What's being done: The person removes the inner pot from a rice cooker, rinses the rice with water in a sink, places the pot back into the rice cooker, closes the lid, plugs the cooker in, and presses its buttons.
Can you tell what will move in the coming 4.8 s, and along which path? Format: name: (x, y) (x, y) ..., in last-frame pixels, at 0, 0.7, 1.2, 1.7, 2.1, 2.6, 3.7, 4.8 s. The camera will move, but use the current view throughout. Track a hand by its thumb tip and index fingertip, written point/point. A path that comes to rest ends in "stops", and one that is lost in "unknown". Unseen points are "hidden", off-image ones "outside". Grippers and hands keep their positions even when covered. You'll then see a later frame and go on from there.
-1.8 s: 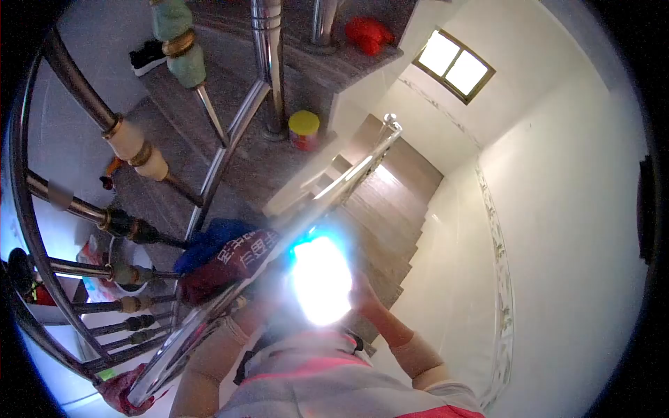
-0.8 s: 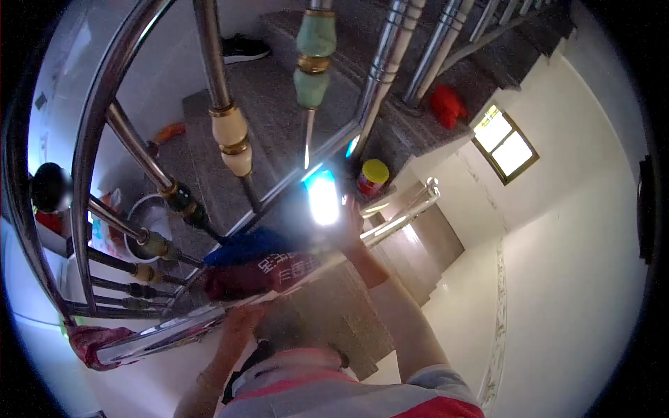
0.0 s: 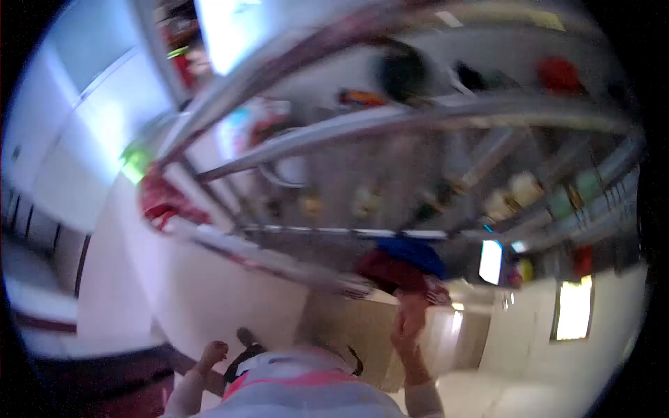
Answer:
left hand: (227, 351)/(227, 350) (138, 296)/(140, 296) (85, 260)/(83, 263) (123, 124)/(123, 125) (152, 96)/(152, 97) (181, 57)/(180, 58) outside outside
right hand: (401, 312)/(397, 306) (97, 219)/(97, 215) (110, 117)/(110, 114) (171, 150)/(173, 152) (186, 76)/(187, 78) (209, 63)/(210, 65) outside outside

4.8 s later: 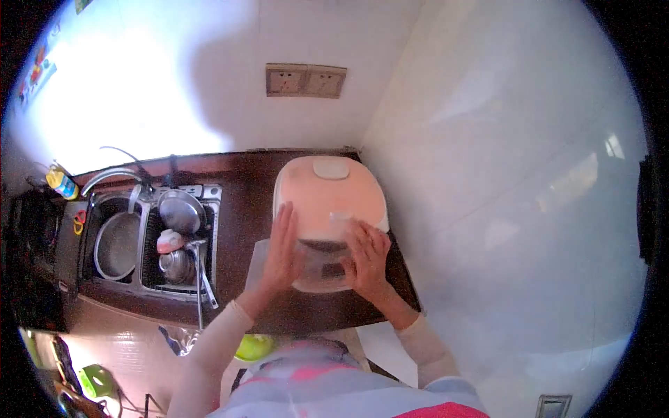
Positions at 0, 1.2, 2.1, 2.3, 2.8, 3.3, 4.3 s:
rice cooker lid: (330, 196) (338, 132) stops
black inner pot with rice: hidden (325, 211) (320, 200) (276, 238) (128, 381) (90, 331) (103, 218)
kitchen knife: (256, 264) (251, 239) (192, 231) stops
left hand: (299, 247)/(294, 211) (257, 253)/(244, 241) (275, 196)/(268, 176) (213, 263)/(201, 232) (108, 393)/(99, 379) (100, 358)/(96, 348) (92, 233)/(96, 229)
right hand: (346, 252)/(350, 231) (368, 217)/(375, 206) (380, 200)/(380, 179) (339, 232)/(343, 207) (152, 377)/(154, 371) (98, 346)/(101, 345) (130, 209)/(131, 204)

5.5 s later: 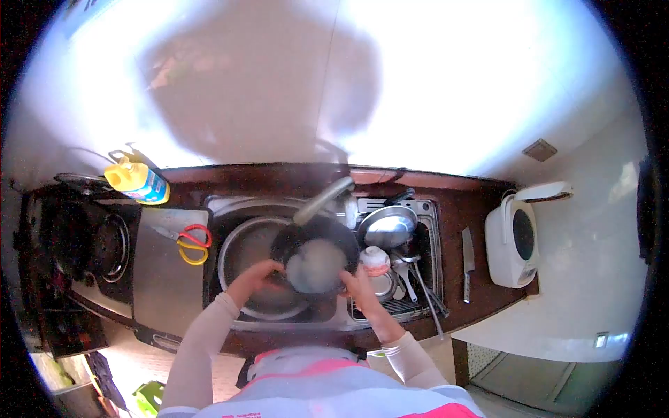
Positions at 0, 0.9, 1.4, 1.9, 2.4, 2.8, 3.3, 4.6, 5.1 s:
black inner pot with rice: (315, 256) (303, 248) (285, 245) (294, 262) (288, 265) (297, 261) (299, 260) (303, 242) (295, 246)
left hand: (282, 268)/(284, 267) (265, 248)/(270, 246) (256, 257)/(248, 238) (270, 246)/(266, 239) (268, 281)/(250, 267) (271, 280)/(265, 265) (273, 277)/(273, 278) (289, 271)/(270, 262) (284, 280)/(272, 270)
right hand: (340, 272)/(345, 262) (323, 274)/(331, 268) (312, 260)/(313, 265) (323, 266)/(323, 255) (311, 278)/(314, 270) (320, 276)/(325, 272) (323, 276)/(325, 278) (319, 266)/(323, 261) (308, 275)/(312, 270)

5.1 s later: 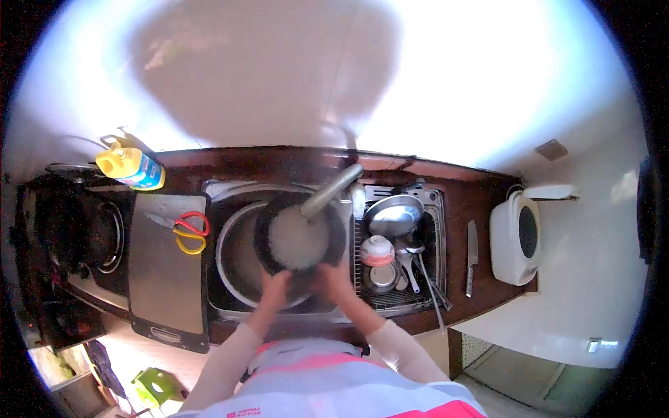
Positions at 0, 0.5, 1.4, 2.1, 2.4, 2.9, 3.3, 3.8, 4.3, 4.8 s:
black inner pot with rice: (299, 235) (301, 239) (290, 233) (301, 228) (299, 238) (296, 226) (300, 220) (297, 214) (297, 221) (302, 217)
red and yellow scissors: (187, 231) (187, 231) (187, 231) (183, 228) (172, 219) (146, 222) stops
yellowish-brown dish sponge: hidden hidden (322, 300) (322, 300) (322, 300) (322, 300) (322, 300) (286, 301) (247, 300) (246, 293)
left hand: (287, 271)/(274, 260) (286, 273)/(263, 256) (297, 278)/(294, 265) (202, 248)/(196, 230) (185, 234)/(179, 222) (206, 275)/(202, 265) (288, 310)/(291, 303) (318, 301)/(319, 298) (252, 302)/(250, 299) (246, 286)/(234, 285)
right hand: (312, 267)/(317, 261) (318, 266)/(323, 255) (311, 270)/(309, 264) (319, 260)/(317, 260) (318, 265)/(316, 264) (318, 256)/(316, 255) (323, 252)/(322, 251) (323, 246)/(323, 243) (321, 245)/(321, 243) (327, 241)/(325, 241)

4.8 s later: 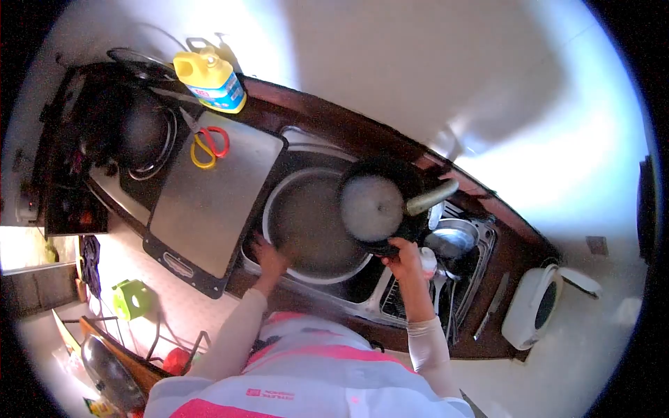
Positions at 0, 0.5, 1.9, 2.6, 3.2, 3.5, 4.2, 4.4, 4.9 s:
black inner pot with rice: (379, 204) (386, 203) (399, 207) (388, 215) (380, 216) (381, 220) (376, 219) (377, 219) (366, 219)
large steel basin: (317, 225) (319, 226) (280, 236) (240, 248) (132, 151) (123, 141) (110, 147) (104, 155) (106, 153)
yellowish-brown dish sponge: (284, 254) (284, 254) (216, 254) (191, 295) (126, 207) (118, 188) (113, 174) (116, 168) (112, 165)
left hand: (287, 247)/(273, 241) (282, 248)/(284, 251) (217, 230)/(210, 224) (168, 289)/(180, 283) (109, 211)/(115, 205) (107, 193)/(114, 181) (108, 187)/(109, 200) (106, 186)/(102, 200) (103, 188)/(101, 187)
right hand: (394, 238)/(392, 237) (396, 240)/(396, 237) (411, 243)/(411, 240) (406, 248)/(406, 248) (399, 255)/(400, 256) (396, 257)/(395, 256) (391, 259)/(391, 259) (390, 257)/(388, 255) (378, 256)/(380, 255)

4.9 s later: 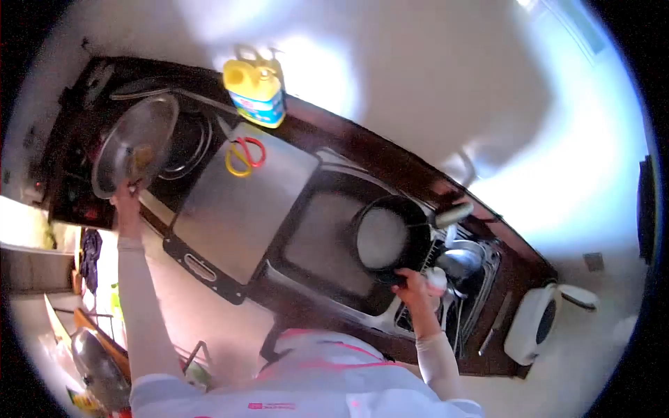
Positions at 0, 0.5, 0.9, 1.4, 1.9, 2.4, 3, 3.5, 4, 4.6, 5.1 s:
black inner pot with rice: (390, 236) (386, 245) (384, 240) (384, 240) (380, 234) (381, 238) (255, 224) (236, 213) stops
large steel basin: (136, 145) (138, 146) (138, 144) (157, 119) (159, 120) (159, 123) (156, 123) (155, 121) (155, 118) (159, 114) (158, 113)
yellowish-brown dish sponge: (140, 159) (146, 160) (148, 157) (178, 128) (180, 128) (182, 129) (179, 129) (180, 127) stops
glass pot lid with metal rim: (143, 89) (143, 89) (143, 89) (143, 89) (143, 89) (143, 89) (143, 89) (143, 89) (143, 89) (134, 75) (138, 61)
left hand: (128, 179)/(125, 178) (129, 186)/(128, 185) (128, 181)/(128, 182) (150, 161)/(148, 160) (148, 159)/(152, 159) (152, 164)/(154, 168) (151, 170)/(160, 168) (158, 172)/(163, 174) (102, 121)/(104, 127) (145, 89)/(143, 90) (147, 82)/(147, 80)
right hand: (399, 270)/(400, 269) (396, 272)/(396, 273) (395, 273)/(395, 272) (394, 273)/(392, 272) (391, 271)/(391, 271) (396, 272)/(399, 274) (276, 257)/(282, 253) (207, 193)/(211, 158) (174, 158)/(176, 158) stops

